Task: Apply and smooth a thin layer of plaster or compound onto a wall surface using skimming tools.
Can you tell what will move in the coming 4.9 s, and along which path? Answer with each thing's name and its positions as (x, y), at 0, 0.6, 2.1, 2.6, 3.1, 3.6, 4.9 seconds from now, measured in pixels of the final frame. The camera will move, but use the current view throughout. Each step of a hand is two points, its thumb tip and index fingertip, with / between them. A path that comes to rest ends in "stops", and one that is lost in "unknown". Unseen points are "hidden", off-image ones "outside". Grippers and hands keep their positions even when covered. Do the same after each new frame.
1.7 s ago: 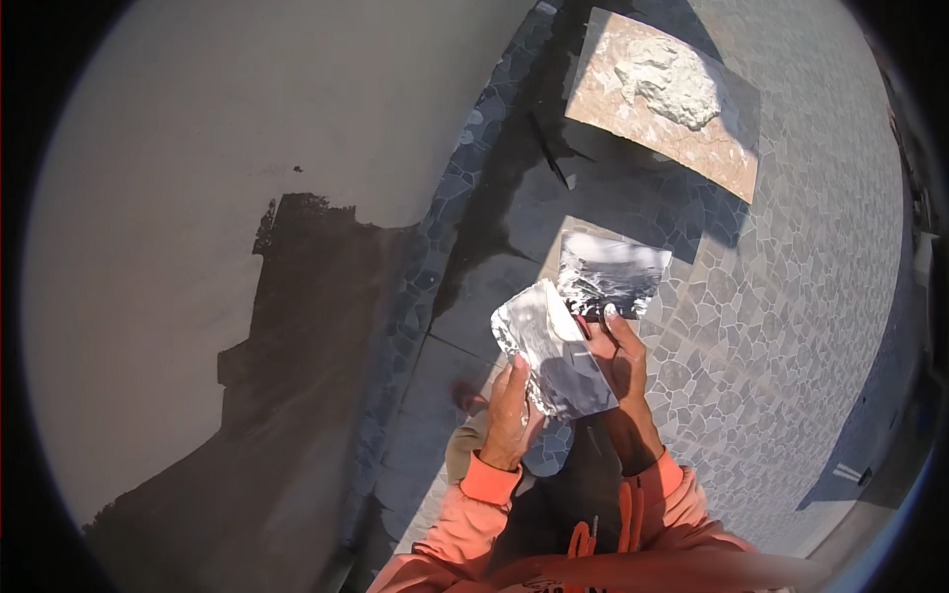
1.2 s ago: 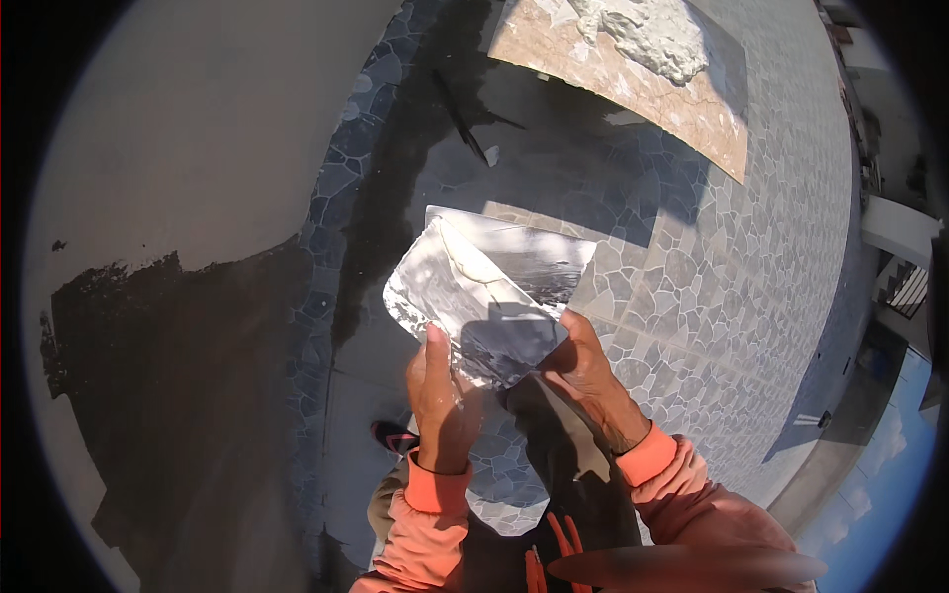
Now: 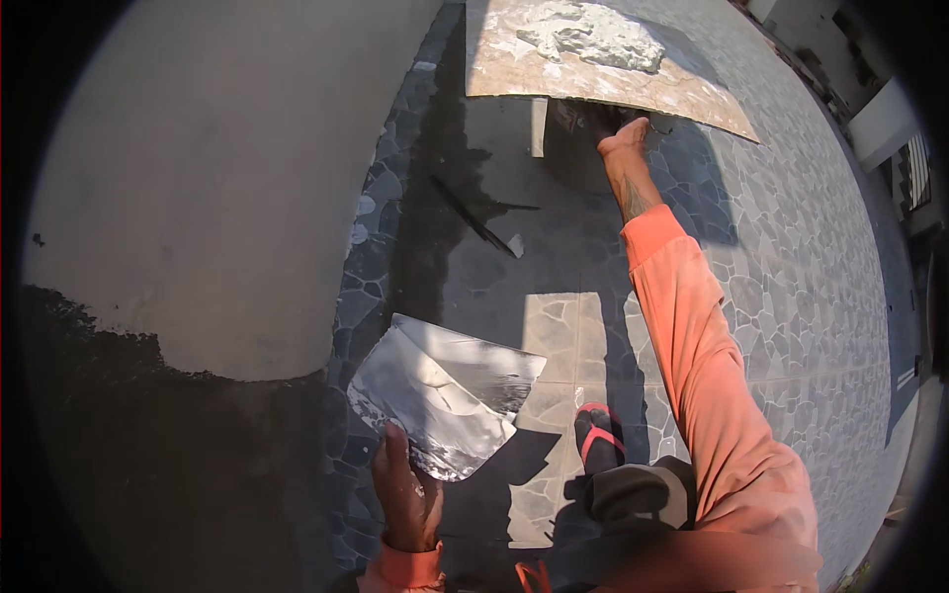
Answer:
metal skimming blade with rounded corners: (427, 408) (411, 387) (328, 360) (358, 351) (377, 328) (370, 287) (259, 377)
rectangular metal scraper with black grip: (497, 368) (481, 339) hidden hidden hidden hidden (278, 328)
beige square tile with plaster mound: (601, 62) (621, 52) (597, 288) (623, 201) (610, 237) (607, 243) (611, 289)
gray bucket: (596, 122) (608, 115) hidden hidden hidden hidden (525, 397)
left hand: (385, 432)/(410, 407) (367, 411)/(393, 381) (302, 377)/(327, 350) (337, 374)/(365, 361) (362, 344)/(405, 335) (350, 310)/(387, 299) (229, 404)/(255, 365)
right hand: (637, 104)/(621, 86) (654, 109)/(648, 100) (651, 378)/(634, 354) (806, 329)/(794, 323) (785, 267)/(771, 285) (793, 281)/(783, 318) unknown

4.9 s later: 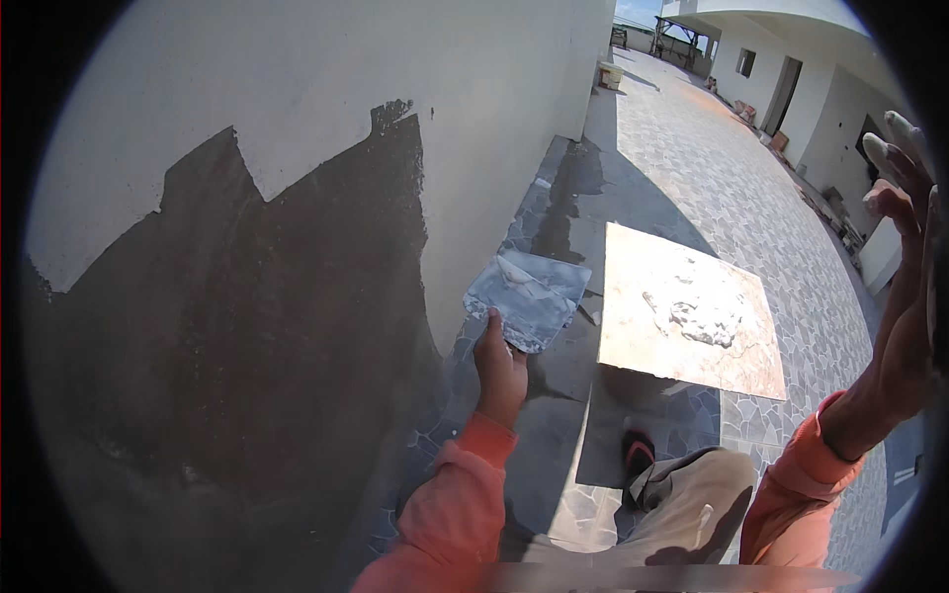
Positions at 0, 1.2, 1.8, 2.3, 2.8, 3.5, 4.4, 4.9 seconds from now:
metal skimming blade with rounded corners: (519, 304) (560, 290) (546, 291) (579, 303) (532, 282) (533, 287) (578, 299) (566, 302)
rectangular metal scraper with black grip: (564, 276) (600, 266) (602, 257) (633, 272) (679, 269) (735, 271) (662, 323) (662, 340)
left hand: (487, 312)/(506, 301) (536, 292)/(552, 294) (519, 299)/(537, 274) (548, 306)/(580, 294) (499, 293)/(524, 277) (510, 291)/(523, 279) (558, 288)/(573, 300) (549, 292)/(560, 304)
right hand: (842, 220)/(814, 157) (748, 250)/(726, 221) (648, 336)/(645, 319) (631, 315)/(624, 323) (709, 279)/(698, 272) (754, 281)/(748, 274) (677, 322)/(672, 314) (683, 332)/(671, 325)

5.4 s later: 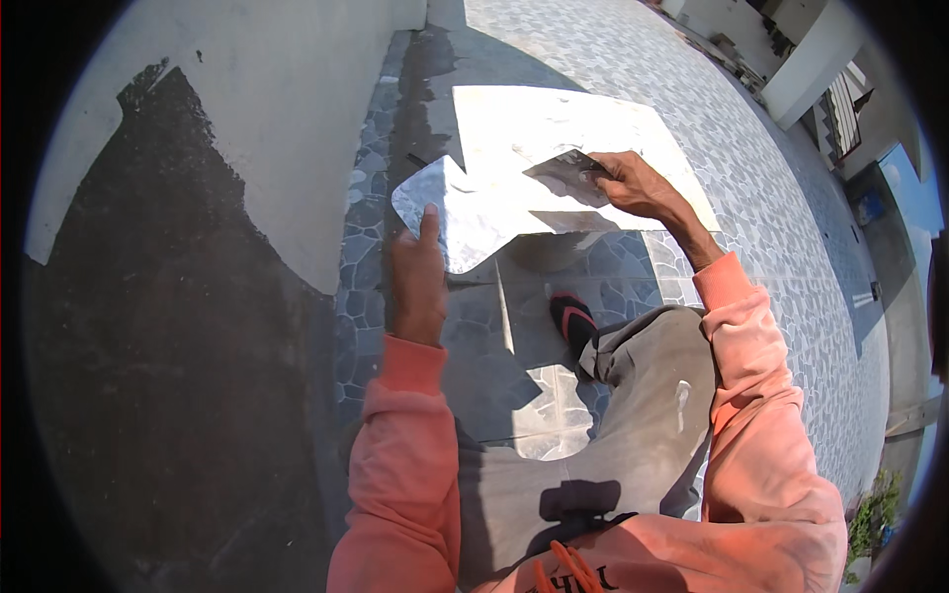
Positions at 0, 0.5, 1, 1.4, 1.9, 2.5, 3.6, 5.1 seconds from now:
metal skimming blade with rounded corners: (454, 215) (507, 219) (474, 207) (494, 204) (474, 193) (476, 195) (492, 211) (473, 208)
rectangular metal scraper with black grip: (565, 168) (577, 131) (531, 216) (560, 180) (579, 165) (586, 168) (592, 152) (520, 211)
left hand: (426, 208)/(442, 219) (475, 204)/(495, 196) (472, 193)/(499, 184) (455, 188)/(479, 181) (437, 181)/(458, 173) (438, 186)/(459, 176) (461, 204)/(474, 202) (469, 190)/(489, 184)
right hand: (600, 180)/(586, 175) (606, 170)/(587, 139) (586, 228)/(539, 214) (610, 195)/(574, 180) (621, 191)/(604, 176) (619, 191)/(600, 174) (616, 149)/(602, 152) (563, 227)/(530, 205)

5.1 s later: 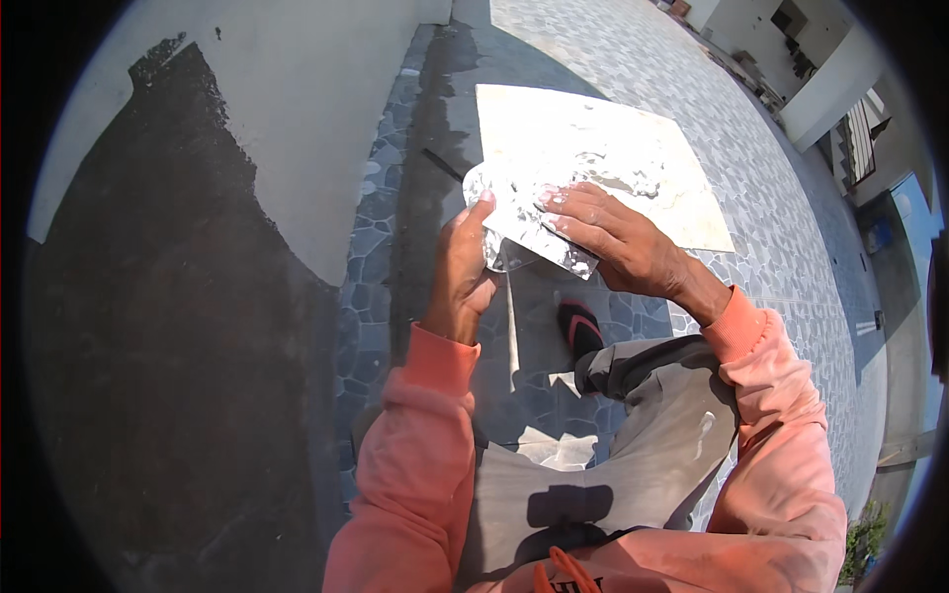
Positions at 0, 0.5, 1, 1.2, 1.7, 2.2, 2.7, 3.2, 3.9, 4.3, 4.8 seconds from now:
metal skimming blade with rounded corners: (494, 215) (496, 198) (437, 198) (424, 230) (465, 260) (473, 253) (425, 255) (408, 220) (425, 222) (437, 228) (446, 237)
rectangular metal scraper with black grip: (546, 222) (585, 192) (657, 244) (633, 241) (582, 230) (535, 236) (470, 219) (464, 239) (569, 171) (548, 164) (555, 199)
left hand: (491, 196)/(512, 191) (449, 183)/(478, 177) (404, 189)/(419, 186) (397, 218)/(409, 217) (442, 250)/(454, 265) (453, 249)/(464, 248) (393, 249)/(413, 242) (383, 224)/(399, 210) (384, 215)/(404, 206) (398, 220)/(415, 211) (414, 227)/(429, 222)
right hand: (589, 243)/(559, 217) (626, 213)/(599, 193) (666, 220)/(665, 238) (643, 215)/(642, 235) (586, 198)/(598, 214) (531, 202)/(539, 218) (501, 221)/(490, 200) (516, 257)/(481, 245) (592, 189)/(587, 176) (570, 177)/(568, 166) (573, 187)/(566, 184)

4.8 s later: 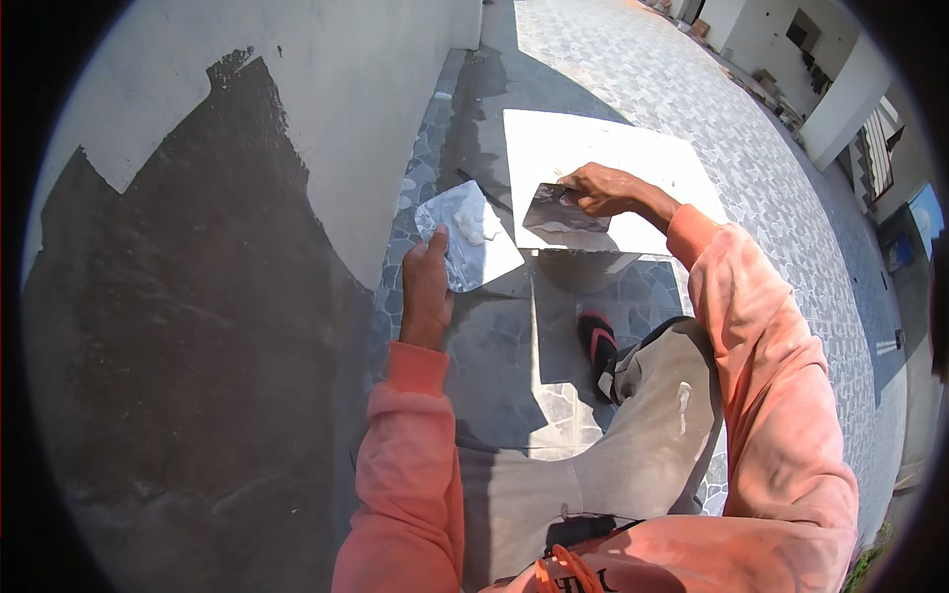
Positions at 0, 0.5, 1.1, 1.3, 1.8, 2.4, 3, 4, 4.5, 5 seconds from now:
metal skimming blade with rounded corners: (467, 236) (495, 235) (490, 210) (478, 205) (495, 214) (494, 218) (503, 221) (549, 222) (510, 217) (528, 223)
rectangular metal scraper with black grip: (564, 209) (565, 171) (564, 205) (607, 181) (609, 197) (595, 199) (596, 204) (638, 145) (552, 226) (571, 197)
left hand: (441, 226)/(455, 224) (468, 225)/(480, 223) (456, 203)/(475, 196) (447, 198)/(468, 193) (464, 206)/(480, 201) (461, 207)/(478, 207) (474, 209)/(492, 210) (522, 211)/(540, 210) (506, 196)/(531, 193) (502, 197)/(523, 190)
right hand: (578, 198)/(573, 196) (590, 170)/(576, 159) (614, 222)/(584, 206) (635, 190)/(621, 172) (625, 212)/(615, 202) (618, 209)/(604, 198) (629, 216)/(606, 201) (659, 166)/(650, 144) (586, 259)/(562, 225) (607, 224)/(583, 204)

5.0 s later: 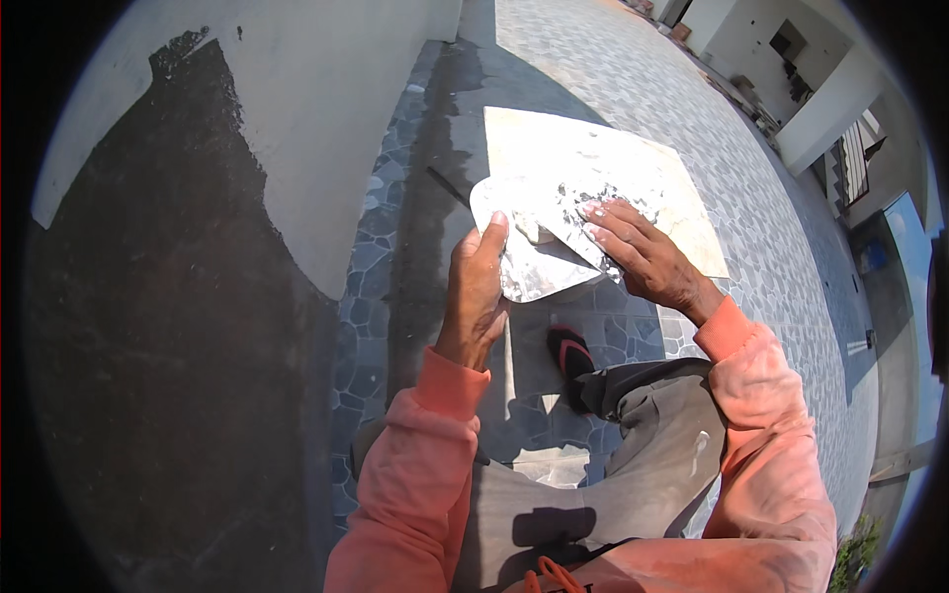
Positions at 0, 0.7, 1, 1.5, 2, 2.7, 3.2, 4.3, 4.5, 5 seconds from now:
metal skimming blade with rounded corners: (526, 248) (533, 236) (548, 245) (510, 224) (505, 232) (511, 239) (513, 243) (509, 250) (509, 238) (467, 223)
rectangular metal scraper with black grip: (578, 219) (654, 170) (606, 207) (668, 228) (653, 259) (607, 225) (649, 197) (579, 212) (605, 204) (578, 190)
left hand: (498, 217)/(520, 207) (488, 212)/(513, 208) (511, 216)/(542, 213) (467, 208)/(494, 195) (453, 223)/(482, 212) (458, 229)/(484, 220) (464, 234)/(485, 226) (457, 230)/(485, 215) (457, 222)/(484, 210) (412, 214)/(446, 203)
right hand: (614, 251)/(594, 230) (689, 164)/(673, 157) (630, 192)/(613, 192) (684, 214)/(677, 216) (674, 254)/(670, 256) (635, 221)/(625, 213) (666, 202)/(664, 194) (622, 247)/(591, 223) (642, 228)/(613, 204) (612, 206)/(604, 197)

